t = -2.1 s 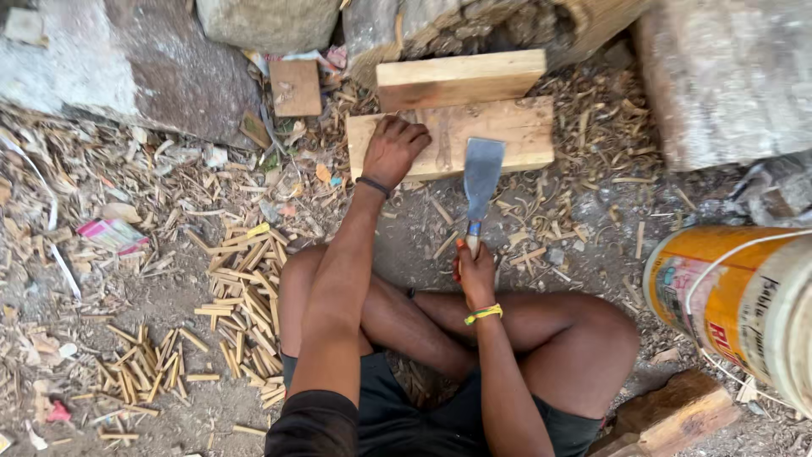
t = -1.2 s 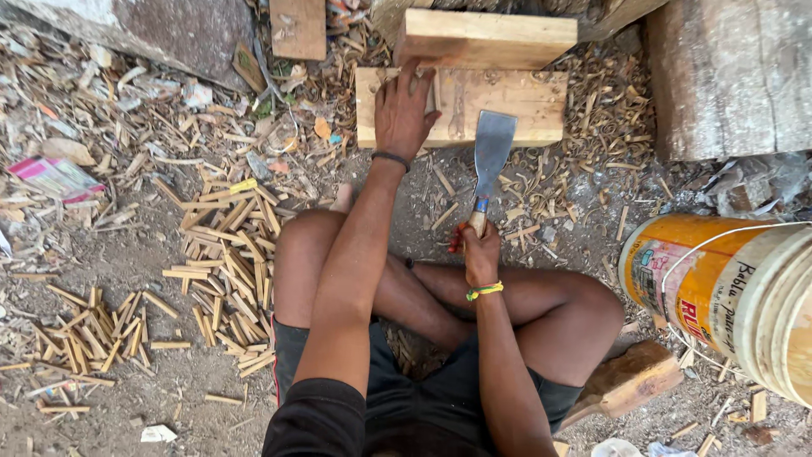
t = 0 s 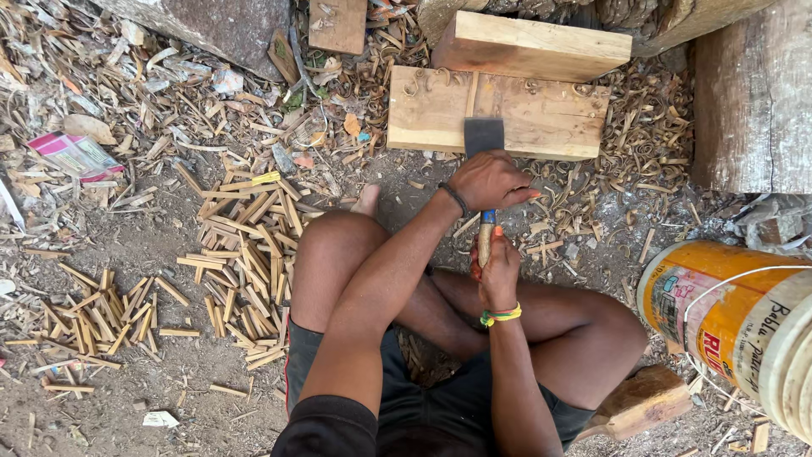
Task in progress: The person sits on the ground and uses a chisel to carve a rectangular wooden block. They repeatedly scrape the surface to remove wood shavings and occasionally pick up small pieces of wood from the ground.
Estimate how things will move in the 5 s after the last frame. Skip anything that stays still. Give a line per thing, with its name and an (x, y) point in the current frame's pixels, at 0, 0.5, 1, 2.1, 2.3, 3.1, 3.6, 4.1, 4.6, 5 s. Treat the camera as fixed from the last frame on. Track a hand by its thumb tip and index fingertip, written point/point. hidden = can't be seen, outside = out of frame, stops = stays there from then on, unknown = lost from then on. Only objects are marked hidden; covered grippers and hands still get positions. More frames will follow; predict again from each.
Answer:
wide-bladed chisel with wooden handle: (486, 193) (485, 190) (488, 170) (498, 179) (490, 181) (504, 152) (576, 189) (513, 199) (511, 198) (505, 197)
left hand: (536, 197)/(523, 190) (533, 177)/(522, 174) (532, 159)/(522, 156) (546, 188)/(540, 173) (540, 185)/(548, 147) (549, 138)/(560, 116) (497, 121)/(487, 85) (478, 126)/(478, 107) (472, 121)/(477, 81) (536, 171)/(538, 119)
right hand: (501, 228)/(479, 240) (492, 226)/(473, 240) (490, 206)/(470, 219) (508, 211)/(491, 230) (500, 211)/(482, 228) (502, 183)/(481, 201) (572, 222)/(541, 227) (506, 231)/(495, 244) stops

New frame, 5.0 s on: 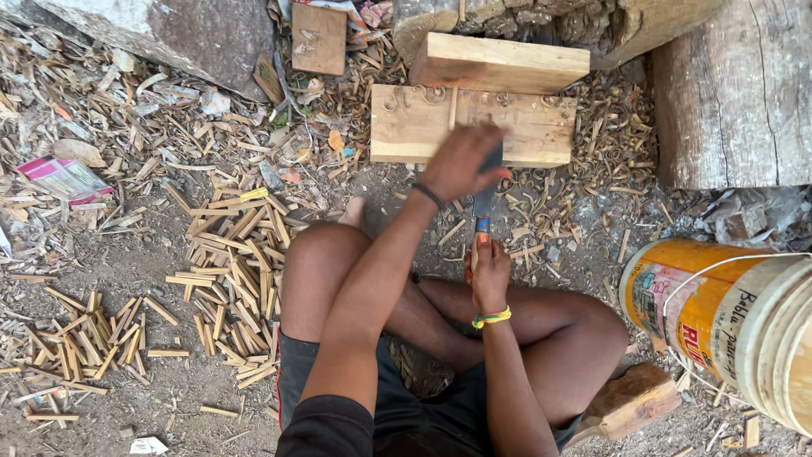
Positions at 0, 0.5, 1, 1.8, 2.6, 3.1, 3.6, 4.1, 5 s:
wide-bladed chisel with wooden handle: (483, 203) (474, 203) (473, 204) (471, 200) (471, 176) (480, 159) (496, 194) (483, 195) (478, 181)
left hand: (510, 175)/(507, 128) (518, 201)/(500, 195) (517, 197)/(504, 189) (514, 190)/(501, 185) (510, 151)/(507, 155) (525, 142)/(520, 140) (532, 194)/(523, 188) (525, 187)/(517, 178) (513, 168)/(518, 158)
right hand: (484, 237)/(474, 249) (481, 237)/(467, 255) (480, 241)/(465, 252) (480, 237)/(464, 249) (469, 211)/(455, 226) (492, 188)/(470, 205) (503, 227)/(485, 242) (491, 229)/(478, 242) (481, 213)/(466, 231)

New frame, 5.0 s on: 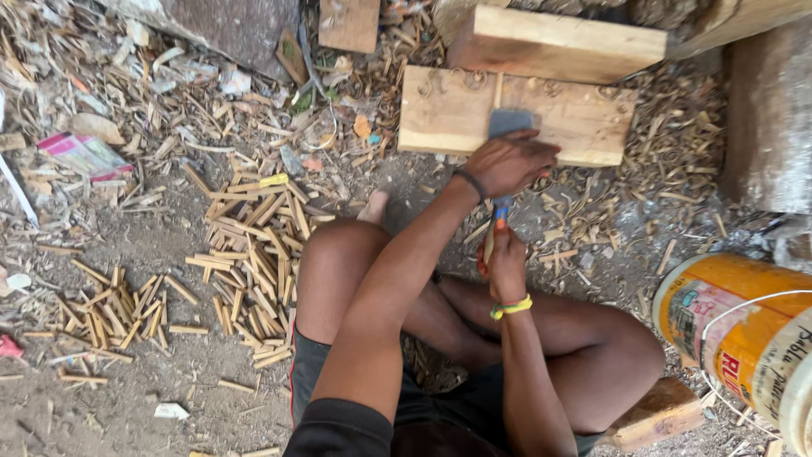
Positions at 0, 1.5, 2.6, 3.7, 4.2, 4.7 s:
wide-bladed chisel with wooden handle: (504, 188) (540, 215) (527, 211) (509, 207) (504, 205) (497, 199)
thin wooden stick: (499, 91) (488, 111) (485, 104) (493, 100) stops
left hand: (543, 177)/(549, 165) (491, 146)/(491, 122) (484, 133)/(488, 114) (558, 207)/(564, 166) (555, 202)/(540, 188) (539, 177)/(546, 170)
right hand: (504, 223)/(486, 240) (537, 250)/(515, 261) (524, 244)/(506, 257) (512, 242)/(493, 258) (510, 241)/(490, 253) (499, 235)/(483, 252)

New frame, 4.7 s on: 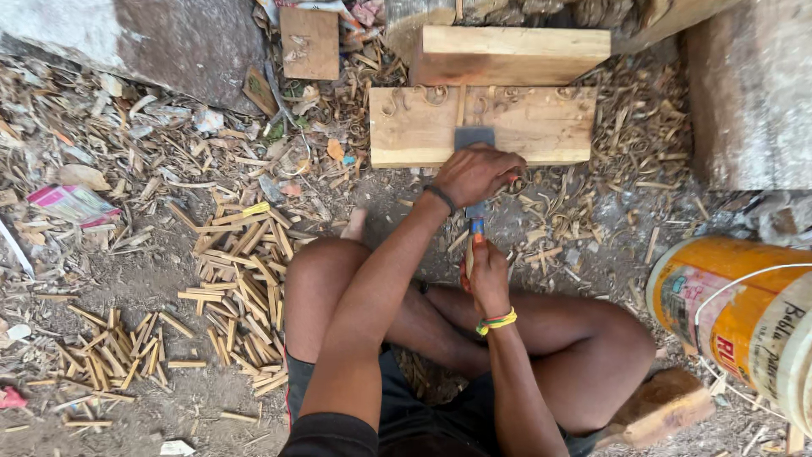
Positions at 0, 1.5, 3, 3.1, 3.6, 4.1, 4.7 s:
wide-bladed chisel with wooden handle: (476, 203) (523, 223) (490, 214) (486, 213) (476, 205) (487, 157) (550, 188)
left hand: (514, 178)/(519, 171) (466, 154)/(465, 129) (542, 216)/(551, 177) (539, 213)/(539, 183) (523, 184)/(512, 183) (538, 134)/(527, 135) (484, 154)/(470, 123)
right hand: (481, 238)/(468, 256) (526, 255)/(506, 267) (500, 248)/(484, 261) (496, 247)/(478, 264) (482, 244)/(467, 255) (490, 188)/(473, 206) (551, 229)/(519, 237)

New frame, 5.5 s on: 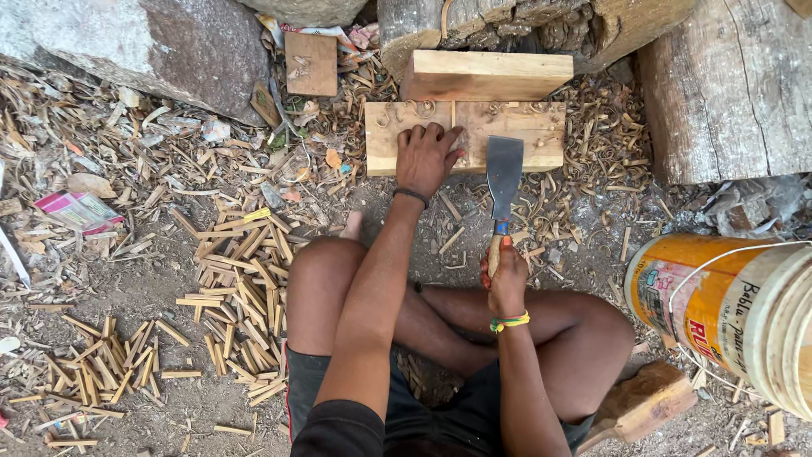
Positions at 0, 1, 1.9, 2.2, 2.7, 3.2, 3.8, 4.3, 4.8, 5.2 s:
wide-bladed chisel with wooden handle: (502, 206) (479, 193) (587, 169) (594, 214) (509, 238) (478, 262) (477, 252) (473, 252) (482, 250) (511, 241)
thin wooden stick: (453, 118) (464, 107) (463, 120) (452, 117) (282, 229) (111, 341) hidden hidden hidden hidden
left hand: (463, 150)/(460, 127) (529, 181)/(523, 157) (492, 146)/(465, 113) (449, 126)/(440, 118) (270, 270)/(258, 269) (113, 354)/(88, 364) (216, 326)/(213, 324) (233, 325)/(225, 319) (253, 296)/(242, 291) (398, 179)/(396, 167)
right hand: (509, 238)/(490, 253) (490, 226)/(472, 243) (581, 209)/(549, 215) (590, 241)/(561, 253) (512, 261)/(495, 271) (484, 277)/(469, 288) (484, 271)/(473, 281) (480, 274)/(470, 285) (488, 273)/(474, 284) (512, 266)/(491, 274)

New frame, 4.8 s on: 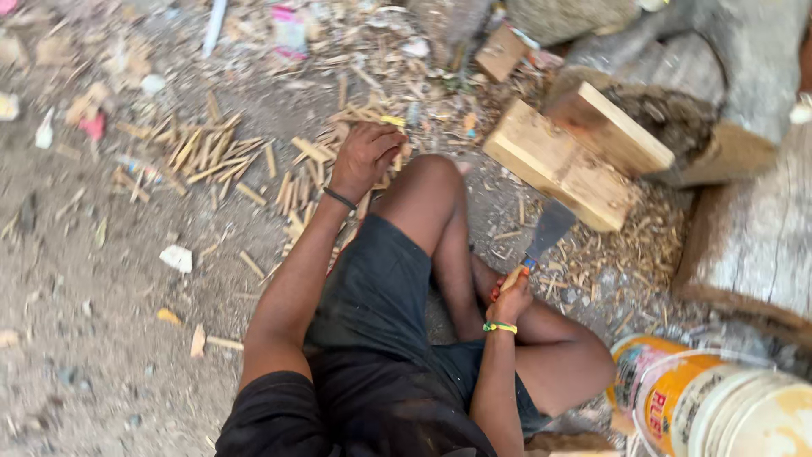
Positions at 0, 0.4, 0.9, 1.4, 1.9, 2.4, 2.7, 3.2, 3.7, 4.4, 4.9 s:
wide-bladed chisel with wooden handle: (534, 251) (561, 257) (577, 251) (569, 256) (563, 253) (570, 224) (556, 215) (553, 217) (548, 212) (553, 207) (561, 198)
thin wooden stick: hidden (572, 128) (590, 135) (603, 140) (599, 134) (627, 119) stops
left hand: (400, 151)/(400, 140) (541, 142)/(547, 133) (562, 145)/(571, 146) (558, 161)/(573, 137) (556, 163)/(565, 143) (591, 217)/(608, 182) (590, 236)/(581, 225) (590, 235)/(575, 225) (587, 219)/(579, 212) (595, 212)/(583, 211) (603, 205)/(589, 202)
right hand: (529, 271)/(511, 276) (553, 275)/(531, 274) (560, 272)/(543, 271) (554, 274)/(538, 274) (548, 270)/(535, 273) (566, 248)/(546, 253) (557, 244)/(535, 248) (551, 247)/(532, 252) (537, 242)/(519, 247) (549, 226)/(523, 234) (551, 221)/(532, 223)

